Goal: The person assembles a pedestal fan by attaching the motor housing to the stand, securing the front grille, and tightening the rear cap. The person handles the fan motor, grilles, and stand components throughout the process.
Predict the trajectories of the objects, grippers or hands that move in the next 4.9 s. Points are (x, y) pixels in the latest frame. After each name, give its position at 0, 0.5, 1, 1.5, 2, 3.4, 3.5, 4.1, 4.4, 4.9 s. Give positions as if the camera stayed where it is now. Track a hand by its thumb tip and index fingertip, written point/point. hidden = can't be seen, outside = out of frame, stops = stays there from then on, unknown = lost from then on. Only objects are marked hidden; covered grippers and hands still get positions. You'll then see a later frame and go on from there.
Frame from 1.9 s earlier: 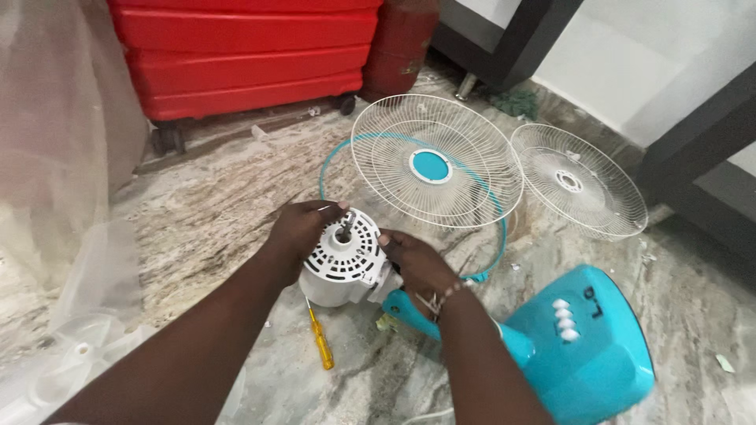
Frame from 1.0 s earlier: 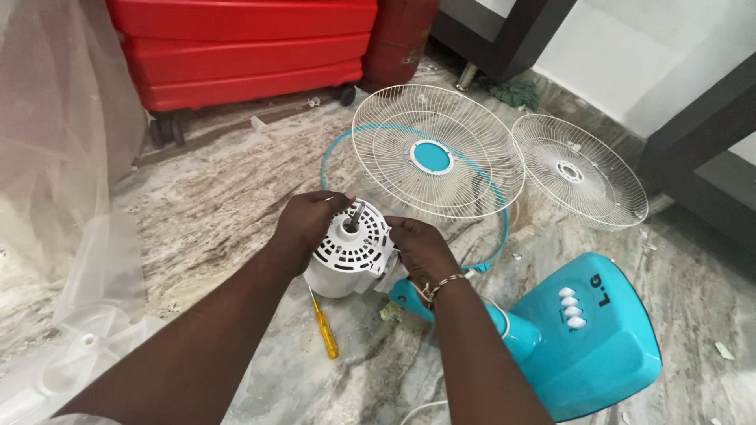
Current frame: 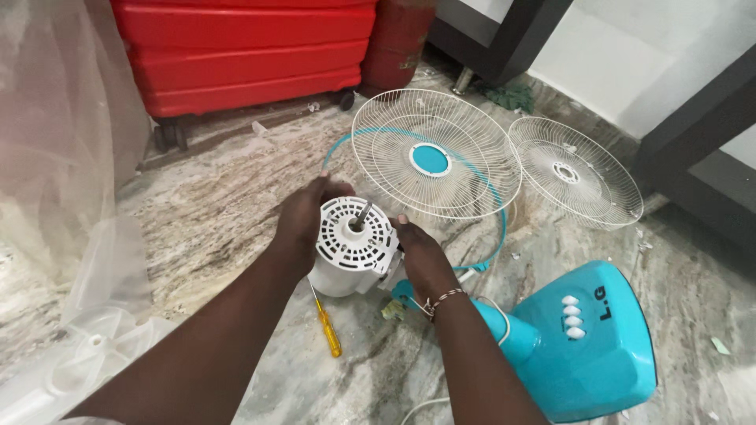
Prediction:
teal fan stand with white motor: (499, 327) (492, 326) (498, 328) (503, 327) (469, 322) (467, 331) (472, 328) (462, 329) (457, 327) (477, 346)
left hand: (325, 175)/(350, 191) (329, 228)/(337, 209) (327, 226)/(327, 212) (329, 222)/(333, 206) (329, 222)/(334, 207) (324, 217)/(328, 205) (325, 214)/(330, 203) stops
right hand: (399, 218)/(383, 221) (372, 250)/(404, 218) (391, 251)/(399, 218) (414, 291)/(427, 249) (422, 253)/(432, 267) (427, 273)/(412, 262) (427, 273)/(413, 262) (419, 276)/(408, 274) (424, 277)/(418, 274) (433, 275)/(417, 272)

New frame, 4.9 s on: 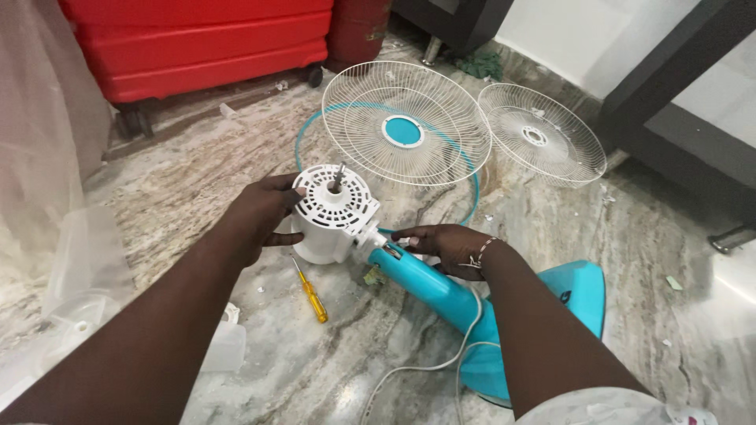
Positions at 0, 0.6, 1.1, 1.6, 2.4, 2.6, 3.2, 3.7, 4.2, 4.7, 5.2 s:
teal fan stand with white motor: (455, 303) (453, 300) (440, 296) (441, 296) (448, 306) (446, 301) (407, 279) (331, 239) (322, 219) stops
teal plastic rim ring: (387, 172) (387, 172) (387, 172) (387, 172) (387, 172) (387, 172) (387, 172) (387, 172) (387, 172) (391, 169) (417, 192)
left hand: (304, 191)/(310, 180) (303, 189)/(309, 179) (303, 186)/(307, 179) (305, 186)/(311, 177) (362, 221)/(349, 154) (356, 227)/(346, 162) (301, 187)/(300, 150) (336, 166)/(314, 149) (465, 226)/(435, 197) (448, 235)/(419, 205) (447, 233)/(419, 204)
right hand: (411, 242)/(396, 241) (404, 241)/(397, 244) (397, 238)/(401, 254) (398, 240)/(396, 253) (472, 245)/(478, 242) (560, 248)/(578, 232) (516, 225)/(507, 244) (428, 180)/(437, 203) (457, 200)/(428, 204) (429, 260)/(426, 229) (475, 265)/(476, 263)

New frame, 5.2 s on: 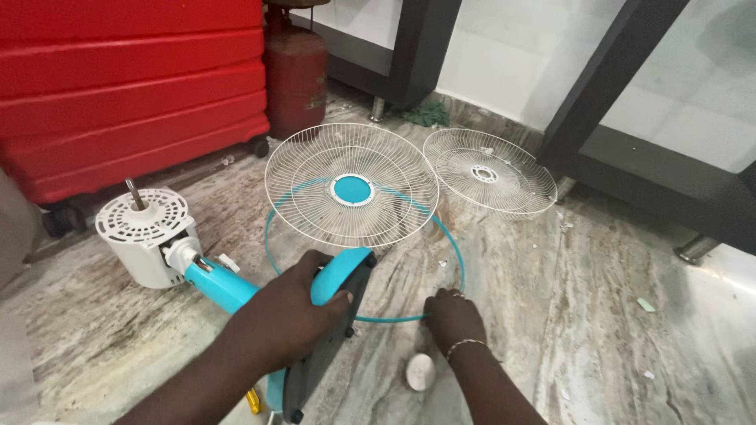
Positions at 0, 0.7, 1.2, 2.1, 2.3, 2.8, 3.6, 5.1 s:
teal fan stand with white motor: (239, 295) (228, 284) (198, 263) (198, 280) (197, 276) (207, 282) (216, 276) (216, 276)
white wire grille with teal hub: (352, 189) (380, 204) (384, 205) (419, 278) (450, 306) (462, 324) (458, 321) (454, 318)
teal plastic rim ring: (364, 248) (389, 253) (371, 249) (423, 280) (448, 302) (448, 321) (445, 330) (441, 334)
left hand: (352, 295)/(331, 267) (306, 329)/(300, 265) (262, 302)/(273, 240) (286, 329)/(311, 253) (291, 345)/(306, 253) (338, 316)/(328, 259) (357, 343)/(344, 310) (346, 340)/(344, 334)
right hand: (431, 316)/(432, 314) (445, 327)/(445, 318) (407, 320)/(400, 261) (426, 375)/(433, 357) (450, 415)/(455, 392) outside/(438, 420) outside/(406, 413) (584, 345)/(559, 348)

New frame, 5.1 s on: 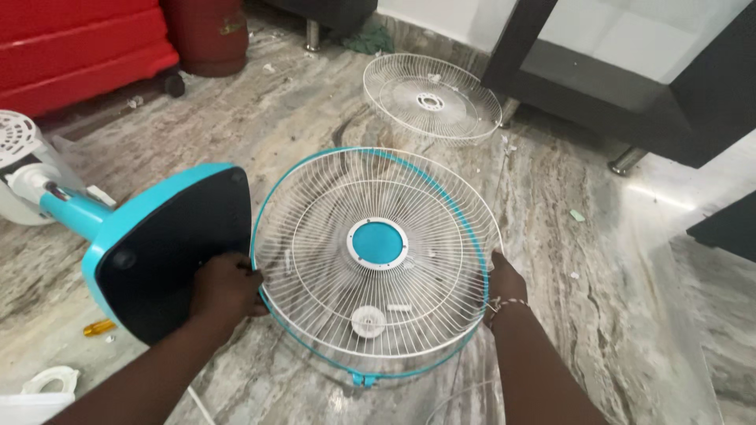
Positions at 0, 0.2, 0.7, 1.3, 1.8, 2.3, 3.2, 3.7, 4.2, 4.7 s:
teal plastic rim ring: (370, 262) (373, 258) (377, 256) (378, 252) (379, 252) (377, 248) (376, 257) (379, 257) (380, 257) (379, 266)
left hand: (264, 275)/(264, 271) (264, 273)/(263, 268) (265, 267)/(265, 269) (273, 264)/(265, 254) (277, 261)/(260, 236) (268, 251)/(255, 240) (255, 257)/(259, 269) (265, 261)/(266, 268) (269, 260)/(265, 260) (263, 270)/(259, 246)
right hand: (498, 253)/(479, 260) (491, 255)/(487, 260) (496, 257)/(504, 251) (499, 257)/(507, 257) (496, 259)/(502, 262) (496, 263)/(500, 265) (492, 279)/(507, 293) (495, 278)/(506, 292) (497, 282)/(503, 291) (491, 282)/(501, 273)

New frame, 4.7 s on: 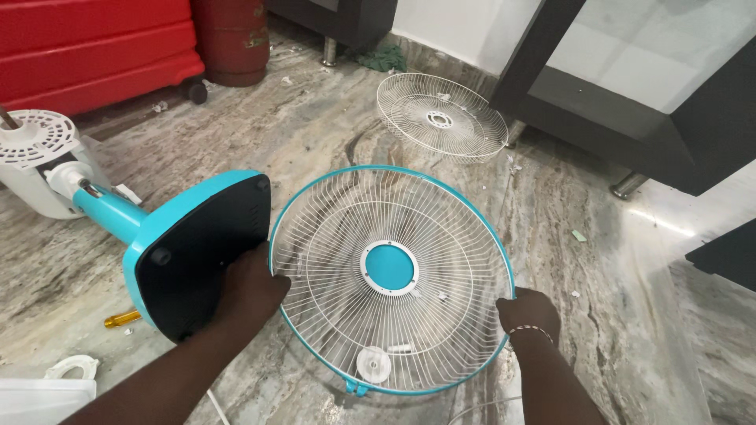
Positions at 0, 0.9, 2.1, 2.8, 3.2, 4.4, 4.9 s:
white wire grille with teal hub: (389, 268) (391, 283) (394, 284) (392, 288) (389, 287) (391, 306) (386, 307)
teal plastic rim ring: (392, 279) (393, 299) (392, 296) (389, 299) (386, 295) (391, 310) (386, 313)
left hand: (283, 276)/(279, 253) (265, 252)/(270, 253) (320, 200)/(317, 200) (342, 185)/(340, 185) (338, 188)/(350, 179) (348, 192)/(354, 189) (346, 196)/(352, 194)
right hand: (500, 301)/(511, 294) (513, 306)/(515, 302) (514, 301)/(524, 287) (512, 293)/(522, 283) (485, 256)/(515, 246) (457, 217)/(459, 219) (456, 221)/(459, 226)

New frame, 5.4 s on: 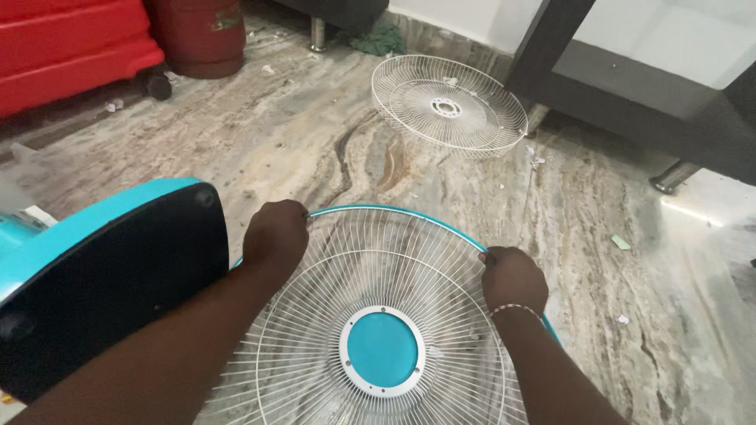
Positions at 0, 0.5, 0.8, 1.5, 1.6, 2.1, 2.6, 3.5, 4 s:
white wire grille with teal hub: (382, 349) (384, 350) (390, 340) (378, 342) (376, 341) (396, 310) (386, 304) (396, 287) (397, 289)
teal plastic rim ring: (382, 354) (384, 356) (387, 348) (378, 351) (376, 350) (398, 325) (384, 322) (400, 297) (403, 298)
left hand: (305, 222)/(304, 225) (303, 223)/(302, 225) (288, 226)/(289, 229) (290, 218)/(292, 222) (291, 215)/(292, 221) (270, 235)/(270, 240) (258, 226)/(262, 229) (265, 335)/(246, 311) (302, 388)/(296, 374)
right hand: (485, 254)/(485, 254) (487, 255)/(489, 254) (497, 257)/(500, 256) (508, 284)/(507, 280) (505, 283)/(507, 281) (535, 289)/(527, 293) (533, 302)/(522, 308) (538, 318)/(537, 324) (542, 319)/(543, 320)

